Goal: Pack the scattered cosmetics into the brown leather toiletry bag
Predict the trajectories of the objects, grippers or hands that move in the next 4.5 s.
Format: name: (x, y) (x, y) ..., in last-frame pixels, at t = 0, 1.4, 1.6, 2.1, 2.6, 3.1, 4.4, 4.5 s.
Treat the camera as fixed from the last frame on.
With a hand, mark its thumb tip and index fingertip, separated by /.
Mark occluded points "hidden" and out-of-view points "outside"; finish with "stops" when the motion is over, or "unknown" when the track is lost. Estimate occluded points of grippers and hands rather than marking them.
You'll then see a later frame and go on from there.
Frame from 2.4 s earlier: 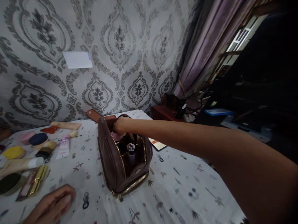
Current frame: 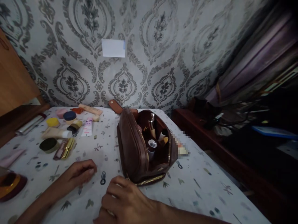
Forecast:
gold lipstick tube: (68, 148) (67, 148) (69, 147) (93, 168) (92, 171) stops
left hand: (96, 170)/(93, 178) (67, 151)/(63, 148) (65, 152)/(64, 149) (85, 167)/(86, 165) (85, 167)/(89, 164) (84, 162)/(88, 165) (84, 167)/(86, 165) (84, 168)/(88, 162)
right hand: (95, 215)/(104, 218) (99, 200)/(97, 209) (96, 196)/(90, 191) (99, 170)/(96, 170) (96, 174)/(94, 173) (94, 178)/(94, 169) (96, 175)/(95, 170) (96, 174)/(95, 170)

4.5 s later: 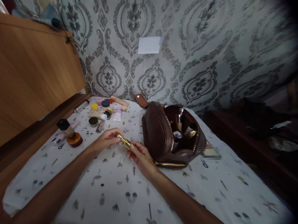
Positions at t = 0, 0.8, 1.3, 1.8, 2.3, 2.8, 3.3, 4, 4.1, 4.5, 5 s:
gold lipstick tube: (125, 142) (125, 142) (126, 143) (126, 143) (126, 142) (126, 143) (126, 142) (126, 143) (127, 145) (130, 153) (183, 104)
left hand: (122, 139)/(123, 137) (122, 137)/(123, 135) (123, 138)/(122, 136) (122, 137)/(122, 137) (122, 139)/(123, 136) (122, 137)/(124, 136) (125, 143)/(127, 137) (129, 152)/(129, 150) (130, 153)/(129, 153) (130, 158)/(131, 155) (129, 153)/(130, 151)
right hand: (131, 145)/(128, 144) (131, 145)/(128, 144) (131, 144)/(127, 144) (131, 145)/(128, 144) (132, 144)/(128, 145) (131, 144)/(128, 144) (134, 142)/(128, 139) (126, 149)/(124, 139) (125, 151)/(123, 140) (132, 149)/(131, 150) (193, 99)/(191, 101)

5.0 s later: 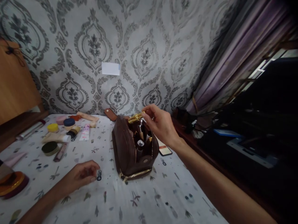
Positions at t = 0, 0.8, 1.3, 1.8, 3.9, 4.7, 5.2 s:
right hand: (141, 115)/(141, 115) (136, 132)/(134, 134) (141, 142)/(135, 136) (137, 128)/(134, 130) (145, 148)/(143, 153) (140, 145)/(139, 150) (140, 145)/(137, 148)

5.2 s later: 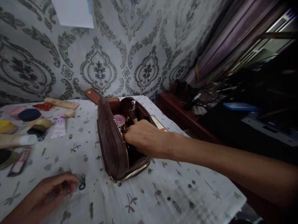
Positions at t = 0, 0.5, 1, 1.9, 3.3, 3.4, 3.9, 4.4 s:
orange translucent bottle: (43, 106) (43, 106) (43, 106) hidden (61, 120) (61, 131) (78, 152) (75, 157)
left hand: (65, 191)/(76, 183) (71, 188)/(78, 185) (66, 197)/(75, 186) (36, 109)/(39, 107) (53, 127)/(52, 120) (51, 140)/(52, 131) (65, 180)/(71, 164) (68, 183)/(66, 162)
right hand: (132, 138)/(129, 143) (133, 129)/(133, 135) (89, 205)/(92, 223) (52, 188)/(61, 184) (55, 181)/(62, 180) (59, 175)/(63, 168) (67, 170)/(66, 163) (64, 172)/(67, 159)

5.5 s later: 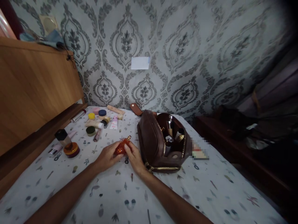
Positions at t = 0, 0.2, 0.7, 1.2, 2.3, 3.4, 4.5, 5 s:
orange translucent bottle: (122, 147) (121, 146) (132, 159) (169, 145) (196, 141) hidden hidden hidden
left hand: (122, 153)/(125, 143) (122, 153)/(125, 142) (132, 166)/(136, 153) (160, 161)/(158, 142) (187, 162)/(180, 148) (170, 181)/(180, 164) stops
right hand: (124, 144)/(121, 144) (123, 145)/(120, 145) (138, 152)/(135, 154) (184, 133)/(182, 138) (223, 125)/(216, 130) (177, 148)/(180, 154) (180, 153)/(182, 154) (177, 151)/(180, 154)

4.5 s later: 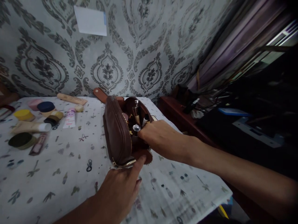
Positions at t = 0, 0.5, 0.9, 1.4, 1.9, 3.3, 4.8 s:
right hand: (146, 144)/(148, 144) (143, 142)/(146, 144) (141, 138)/(143, 142) (141, 140)/(143, 143) (141, 141)/(142, 144) (141, 140)/(140, 143) (132, 148)/(134, 150)

